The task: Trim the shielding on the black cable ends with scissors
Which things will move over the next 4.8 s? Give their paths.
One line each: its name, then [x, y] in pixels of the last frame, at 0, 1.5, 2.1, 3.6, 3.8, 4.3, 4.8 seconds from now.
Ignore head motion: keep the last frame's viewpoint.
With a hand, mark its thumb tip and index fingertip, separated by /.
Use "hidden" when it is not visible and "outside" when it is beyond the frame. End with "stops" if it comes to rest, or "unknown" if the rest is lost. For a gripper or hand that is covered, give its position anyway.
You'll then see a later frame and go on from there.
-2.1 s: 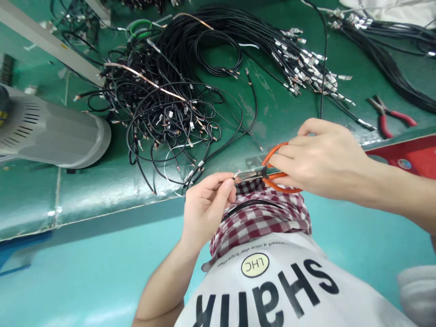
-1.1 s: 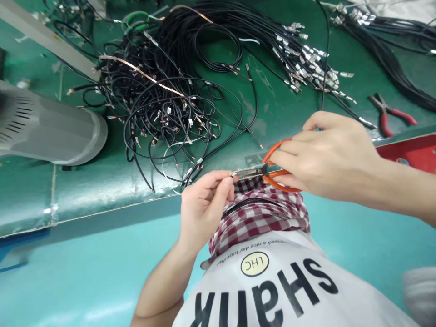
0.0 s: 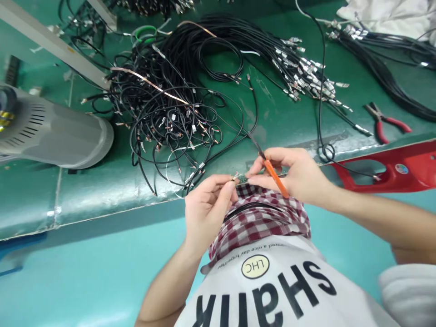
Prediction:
orange-handled scissors: [268, 166] [265, 157] [266, 160] [264, 163] [266, 158] stops
black cable with stripped end: [237, 210] [238, 207] [239, 209] [246, 205] stops
left hand: [234, 185]/[235, 182] [236, 182]/[243, 186] [238, 186]/[241, 184] [243, 186]/[244, 187] [245, 187]/[246, 188] [244, 186]/[250, 192] [244, 185]/[248, 192]
right hand: [250, 184]/[253, 177] [243, 184]/[251, 170] [245, 183]/[252, 173] [243, 182]/[255, 170] stops

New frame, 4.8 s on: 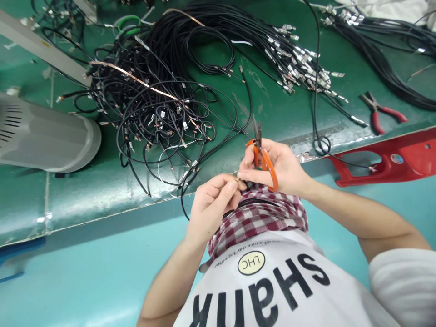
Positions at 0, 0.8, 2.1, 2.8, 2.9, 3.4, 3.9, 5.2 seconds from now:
orange-handled scissors: [261, 153] [257, 153] [255, 175] [257, 165] [257, 166] [261, 163] [261, 158] [253, 176]
black cable with stripped end: [242, 203] [242, 201] [226, 200] [234, 202] [235, 202] [236, 205] [232, 208] [233, 196]
left hand: [237, 183]/[242, 190] [229, 180]/[236, 183] [226, 178]/[233, 182] [231, 183]/[229, 186] [230, 184]/[229, 185] [236, 182]/[234, 176] [234, 182]/[234, 179] [226, 179]/[227, 179]
right hand: [239, 184]/[250, 165] [240, 181]/[247, 164] [252, 176]/[259, 169] [231, 184]/[244, 175] [232, 185]/[245, 174] [236, 186]/[249, 171] [237, 179]/[251, 165] [250, 175]/[261, 173]

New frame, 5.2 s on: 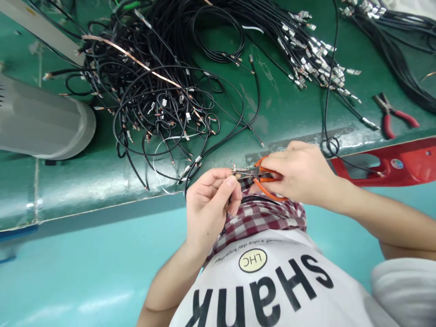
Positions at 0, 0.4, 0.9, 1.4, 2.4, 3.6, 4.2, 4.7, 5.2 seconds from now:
orange-handled scissors: [262, 175] [262, 176] [265, 180] [266, 181] [282, 165] [276, 163] [266, 179] [267, 179] [285, 138]
left hand: [235, 179]/[236, 178] [235, 181]/[236, 179] [237, 186]/[238, 179] [238, 188]/[239, 183] [239, 184]/[237, 180] [240, 182]/[237, 184] [241, 184]/[236, 185] [242, 185]/[236, 184] [238, 183]/[236, 181]
right hand: [259, 174]/[270, 173] [261, 176]/[275, 179] [258, 186]/[279, 184] [265, 181]/[276, 181] [258, 184]/[262, 177] [256, 173]/[264, 166] [264, 178]/[273, 173] [268, 178]/[276, 178] [279, 144]/[286, 144]

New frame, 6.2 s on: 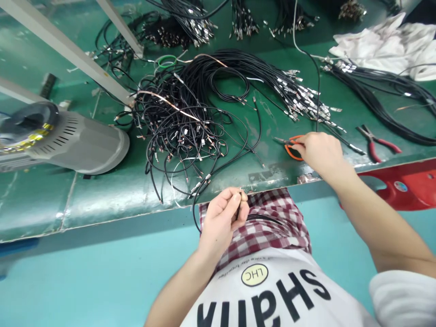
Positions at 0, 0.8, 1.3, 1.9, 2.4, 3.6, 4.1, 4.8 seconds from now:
black cable with stripped end: [249, 217] [255, 209] [255, 209] [255, 210] [257, 210] [252, 212] stops
left hand: [241, 192]/[244, 200] [251, 196]/[246, 188] [254, 198]/[252, 199] [247, 203]/[251, 200] [250, 195]/[249, 195] [246, 198]/[245, 196] [247, 194]/[244, 195] [246, 193]/[243, 194]
right hand: [297, 145]/[298, 144] [251, 192]/[253, 194] [252, 199]/[256, 200] [256, 197]/[258, 200] [257, 189]/[258, 192] [253, 193]/[253, 194] [254, 194]/[253, 188] [253, 192]/[252, 188]

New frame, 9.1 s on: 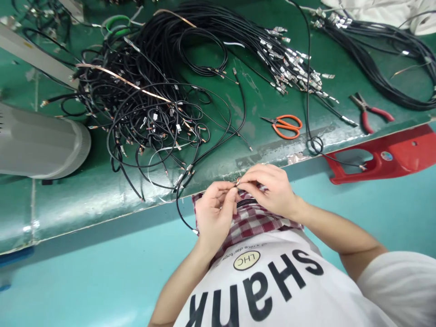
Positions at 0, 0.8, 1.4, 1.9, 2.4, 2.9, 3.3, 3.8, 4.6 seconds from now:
black cable with stripped end: [242, 202] [246, 201] [264, 179] [280, 193] [238, 210] [236, 213] [240, 208] stops
left hand: [235, 191]/[234, 188] [240, 188]/[238, 188] [258, 200]/[252, 194] [280, 205]/[272, 176] [251, 173]/[252, 176] [248, 179]/[248, 182] [243, 190]/[241, 176] [239, 193]/[233, 181] [236, 189]/[238, 186]
right hand: [241, 187]/[242, 184] [242, 179]/[242, 178] [289, 148]/[284, 153] [283, 148]/[280, 153] [285, 143]/[281, 144] [252, 169]/[251, 171] [244, 177]/[245, 177] [239, 190]/[242, 187] [238, 199]/[242, 194]

